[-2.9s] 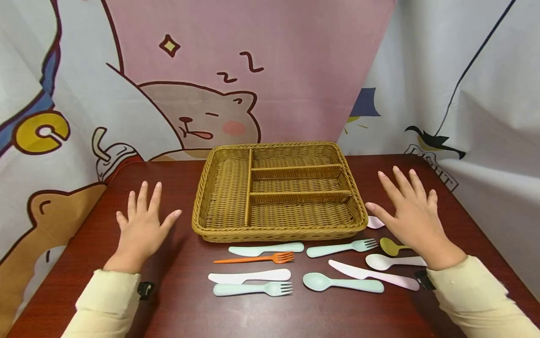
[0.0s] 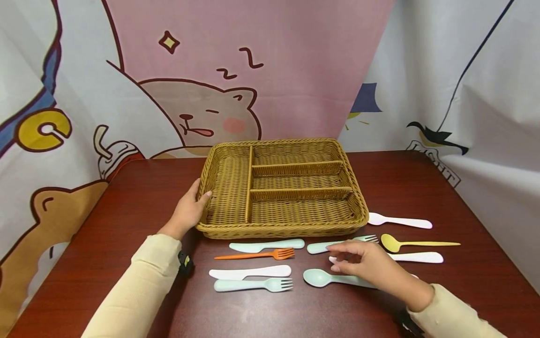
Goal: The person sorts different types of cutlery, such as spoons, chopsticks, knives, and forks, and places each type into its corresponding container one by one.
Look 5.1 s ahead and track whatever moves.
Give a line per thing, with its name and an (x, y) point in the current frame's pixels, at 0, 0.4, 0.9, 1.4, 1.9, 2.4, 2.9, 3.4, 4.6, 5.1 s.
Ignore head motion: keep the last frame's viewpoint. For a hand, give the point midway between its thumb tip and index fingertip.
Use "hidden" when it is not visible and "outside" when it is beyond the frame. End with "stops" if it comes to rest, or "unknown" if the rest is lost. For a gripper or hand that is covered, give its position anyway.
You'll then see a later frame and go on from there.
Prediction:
mint green plastic spoon: (343, 280) (343, 280) (341, 279) (342, 281) (339, 274) (334, 245) (329, 205) (323, 184) (306, 155) (301, 156)
right hand: (335, 259) (337, 273) (346, 281) (350, 284) (348, 277) (344, 246) (342, 209) (337, 187) (319, 157) (313, 159)

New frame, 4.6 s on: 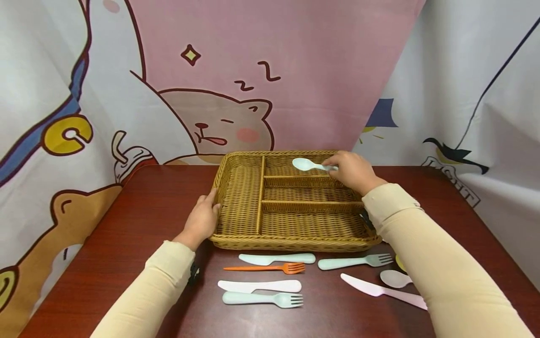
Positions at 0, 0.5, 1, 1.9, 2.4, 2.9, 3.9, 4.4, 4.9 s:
mint green plastic spoon: (320, 167) (315, 168) (313, 169) (309, 177) (316, 174) stops
right hand: (332, 169) (326, 170) (324, 171) (324, 171) (322, 166) (323, 163) (343, 177) (367, 196) (392, 212)

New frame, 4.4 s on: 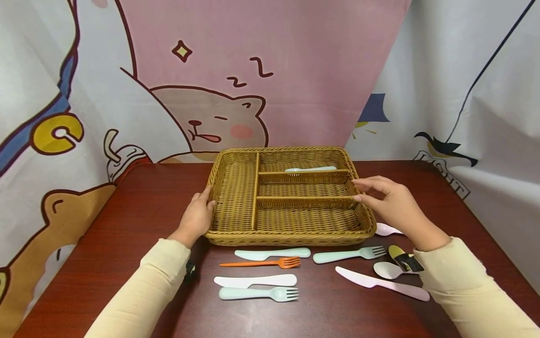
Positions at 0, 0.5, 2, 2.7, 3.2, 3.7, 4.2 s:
white plastic spoon: (401, 270) (401, 270) (401, 270) (418, 270) (417, 271) (419, 268) (429, 247)
right hand: (360, 191) (384, 206) (427, 263) (425, 272) (424, 275) (426, 273) (428, 252)

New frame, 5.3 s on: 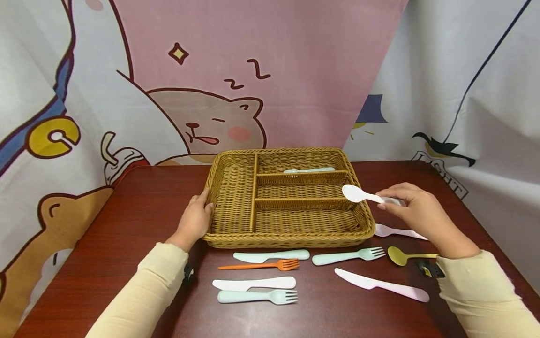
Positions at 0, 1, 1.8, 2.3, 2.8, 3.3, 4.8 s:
white plastic spoon: (375, 198) (331, 167) (316, 157) (310, 161) (308, 165) (306, 167) (312, 178)
right hand: (386, 202) (346, 169) (330, 160) (324, 163) (321, 166) (318, 167) (331, 157)

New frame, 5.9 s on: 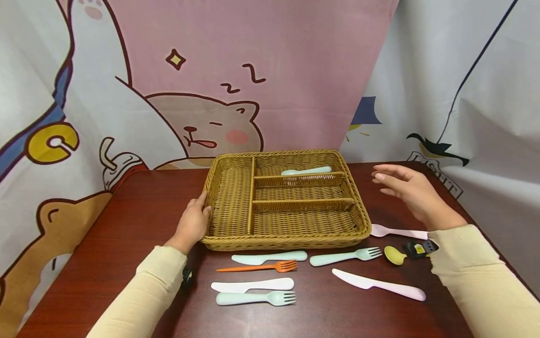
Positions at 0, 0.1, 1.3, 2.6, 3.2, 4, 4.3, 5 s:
yellow plastic spoon: (401, 255) (401, 255) (401, 255) (401, 255) (422, 256) (423, 253) (416, 240) (390, 207)
right hand: (381, 173) (384, 176) (425, 227) (441, 258) (436, 260) (438, 259) (430, 247) (404, 214)

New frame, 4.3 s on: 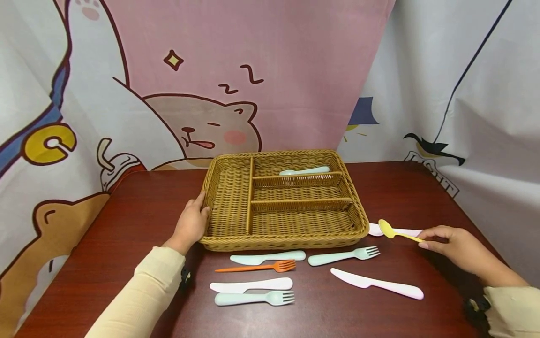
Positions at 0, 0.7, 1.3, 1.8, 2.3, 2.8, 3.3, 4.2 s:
yellow plastic spoon: (412, 238) (387, 206) (361, 185) (338, 169) (319, 163) (306, 166) (302, 168) (301, 172)
right hand: (428, 246) (402, 213) (377, 191) (355, 175) (336, 167) (322, 168) (318, 170) (316, 171)

